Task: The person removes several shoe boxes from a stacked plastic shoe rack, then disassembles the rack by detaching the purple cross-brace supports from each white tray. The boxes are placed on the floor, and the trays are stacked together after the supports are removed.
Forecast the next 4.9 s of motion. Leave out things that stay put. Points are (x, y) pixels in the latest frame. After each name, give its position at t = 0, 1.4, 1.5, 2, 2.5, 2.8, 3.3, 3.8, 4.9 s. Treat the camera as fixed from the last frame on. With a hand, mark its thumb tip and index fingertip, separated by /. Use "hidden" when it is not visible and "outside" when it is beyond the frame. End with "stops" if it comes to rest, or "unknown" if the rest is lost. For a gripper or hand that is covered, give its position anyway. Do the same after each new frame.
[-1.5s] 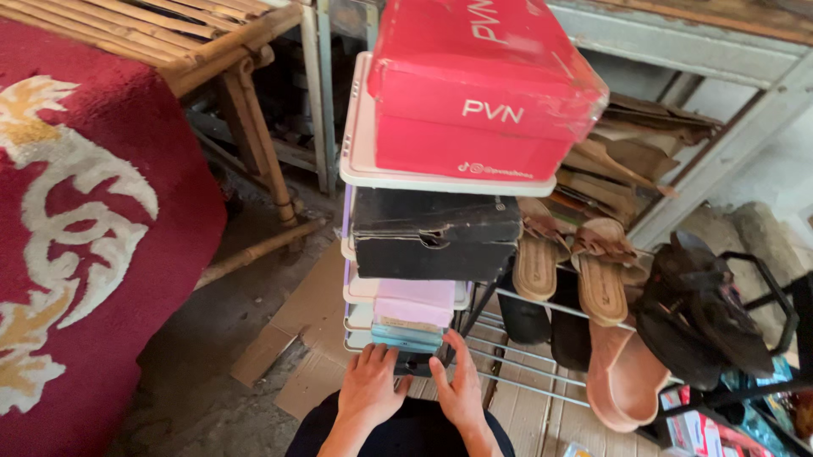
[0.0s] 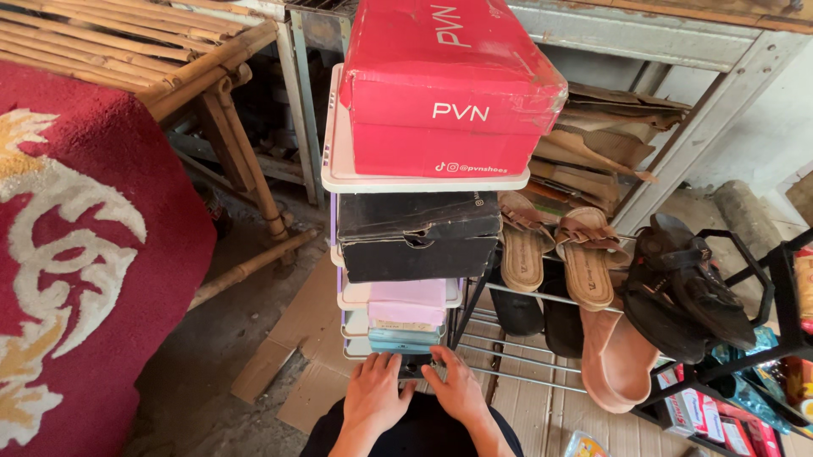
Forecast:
red PVN shoe box: (445, 83) (445, 83) (445, 83) (453, 96) (451, 97) (450, 105) (460, 110) (460, 137) (452, 178)
left hand: (413, 384)/(395, 359) (400, 196)/(344, 149) (400, 196)/(344, 145) (404, 185)/(358, 137) (377, 183)/(349, 142) (387, 200)/(340, 164) (393, 212)/(344, 174) (387, 244)/(335, 204) (259, 306)/(328, 265)
right hand: (427, 369)/(436, 350) (529, 222)/(545, 186) (525, 207)/(547, 175) (484, 193)/(527, 148) (471, 206)/(529, 156) (473, 214)/(528, 178) (516, 215)/(545, 209) (518, 258)/(550, 253) (584, 313)/(568, 269)

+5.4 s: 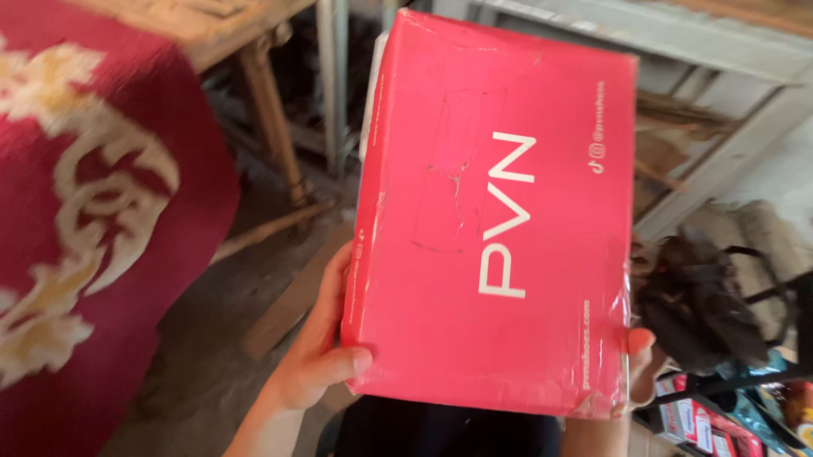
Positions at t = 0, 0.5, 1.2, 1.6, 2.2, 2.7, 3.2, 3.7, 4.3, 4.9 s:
red PVN shoe box: (495, 216) (264, 334) (284, 373) (293, 357) (299, 365) stops
black shoe box with white squiggle: (474, 231) (474, 231) (474, 231) (474, 231) (474, 231) (474, 231) (460, 242) (452, 255) (457, 326) (292, 422)
left hand: (360, 353)/(364, 238) outside/(158, 423) (257, 455)/(242, 422) (285, 432)/(259, 407) (285, 400)/(249, 379) (356, 326)/(322, 280) (388, 234)/(366, 215) (390, 288)/(365, 250) outside/(346, 389) outside
right hand: (646, 341)/(580, 280) (382, 403)/(371, 305) (340, 375)/(326, 342) (343, 359)/(327, 330) (318, 382)/(320, 347) (454, 370)/(454, 329) (543, 241)/(515, 230) (532, 298)/(512, 272) (549, 452)/(534, 396) outside/(386, 413)

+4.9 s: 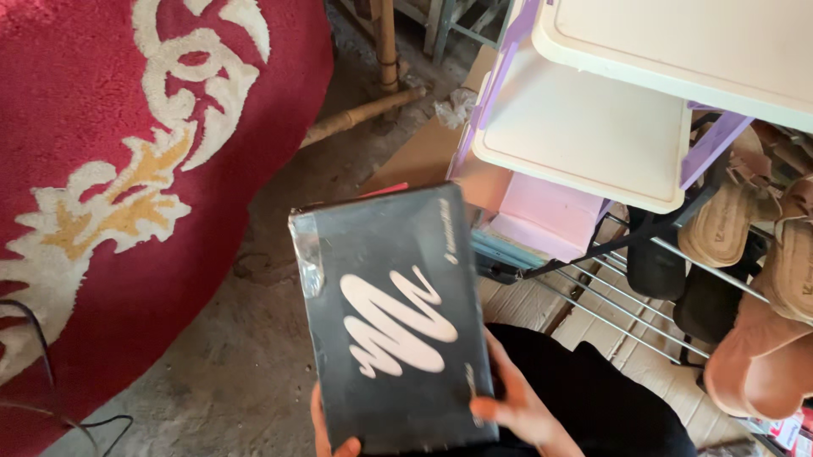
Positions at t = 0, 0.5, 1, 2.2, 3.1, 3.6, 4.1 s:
black shoe box with white squiggle: (391, 320) (367, 250) (306, 280) stops
pale pink shoe box: (546, 216) (546, 216) (546, 216) (486, 292) (370, 228) (350, 249) (350, 249)
left hand: (351, 440)/(324, 372) (357, 341)/(326, 310) (407, 306)/(372, 262) (449, 358)/(432, 296) (362, 277)/(353, 254) (388, 275)/(336, 237) (488, 231)/(468, 220)
right hand: (476, 408)/(477, 328) (433, 295)/(431, 258) (500, 283)/(505, 266) (510, 392)/(510, 335) (407, 291)/(426, 262) (509, 275)/(503, 270) (533, 250)/(530, 249)

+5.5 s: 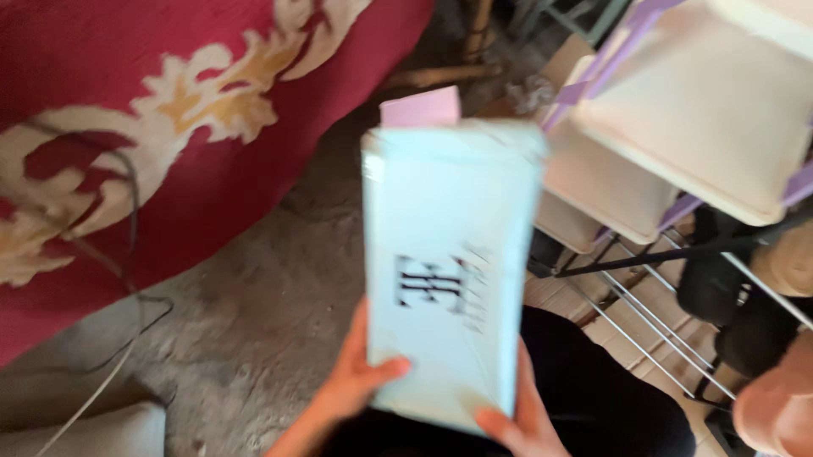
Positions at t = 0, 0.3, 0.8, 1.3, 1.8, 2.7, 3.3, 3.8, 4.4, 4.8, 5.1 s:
light blue Ellora shoe box: (447, 273) (298, 279) (329, 290) (346, 273) stops
black Converse shoe box: (544, 260) (544, 260) (544, 260) (544, 260) (544, 260) (534, 262) (534, 260) (532, 259) (523, 265) (529, 270) (538, 271)
left hand: (408, 367)/(388, 293) (302, 348)/(278, 309) (319, 334)/(306, 316) (352, 286)/(335, 261) (589, 243)/(580, 208) (532, 247)/(511, 215) (541, 269)/(514, 225) (538, 254)/(515, 228) (527, 248)/(513, 251) (539, 248)/(539, 249) (535, 258)/(535, 269)
right hand: (482, 418)/(505, 332) (370, 363)/(372, 311) (376, 349)/(380, 323) (423, 355)/(412, 341) (624, 320)/(607, 293) (548, 263)/(555, 258) (546, 274)/(546, 281) (544, 264)/(544, 260) (538, 267)/(541, 271) (537, 264)/(531, 276) (559, 267)/(546, 277)

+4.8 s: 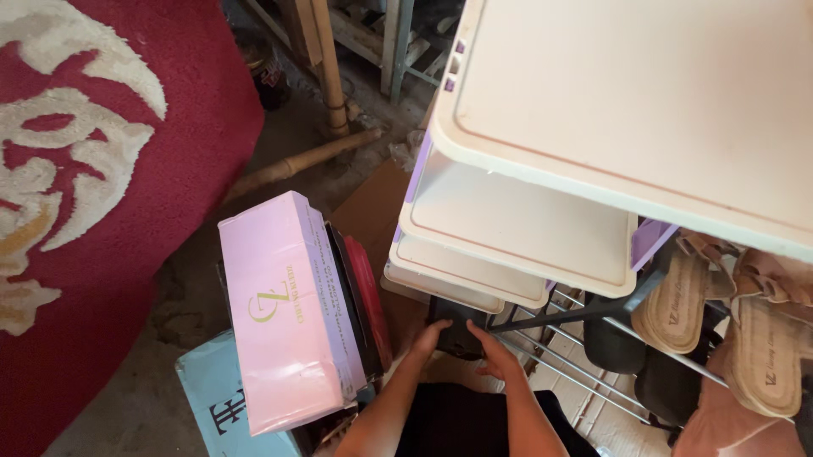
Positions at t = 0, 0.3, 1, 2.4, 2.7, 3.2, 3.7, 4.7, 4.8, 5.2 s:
black Converse shoe box: (457, 328) (465, 330) (473, 341) (553, 370) (546, 378) (549, 372) (550, 347) (591, 280) (591, 267) (575, 236)
left hand: (456, 309)/(459, 305) (454, 323)/(461, 328) (457, 343)/(458, 358) outside/(461, 403) outside/(454, 409) outside/(456, 408) (462, 453)/(465, 377) (534, 321)/(511, 270) (538, 283)/(514, 249) (524, 234)/(513, 221)
right hand: (464, 318)/(466, 326) (484, 319)/(479, 326) (504, 339)/(489, 351) outside/(577, 417) outside/(571, 424) outside/(580, 419) outside/(590, 383) (678, 324)/(604, 299) (680, 297)/(606, 277) (655, 256)/(587, 252)

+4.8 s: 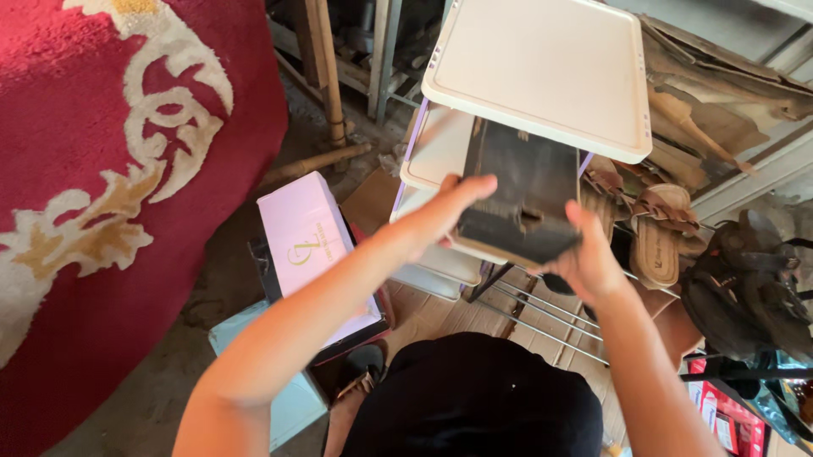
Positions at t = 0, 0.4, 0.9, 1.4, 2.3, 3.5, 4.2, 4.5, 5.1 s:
black Converse shoe box: (521, 190) (512, 173) (505, 179) (471, 242) (204, 417) (240, 342) stops
white and purple plastic shoe rack: (495, 146) (495, 146) (495, 146) (495, 146) (495, 146) (495, 146) (498, 162) (477, 149) (489, 165)
left hand: (487, 184)/(474, 191) (478, 165)/(472, 176) (474, 173)/(468, 183) (458, 331)/(425, 282) outside/(261, 442) (432, 191)/(394, 149) (424, 184)/(414, 150) (396, 130)/(390, 100) (416, 169)/(408, 141)
right hand: (575, 209)/(535, 212) (559, 185)/(522, 197) (549, 193)/(529, 198) (542, 325)/(522, 311) outside/(333, 385) (562, 235)/(581, 206) (553, 224)/(588, 196) (515, 229)/(574, 190) (492, 254)/(480, 250)

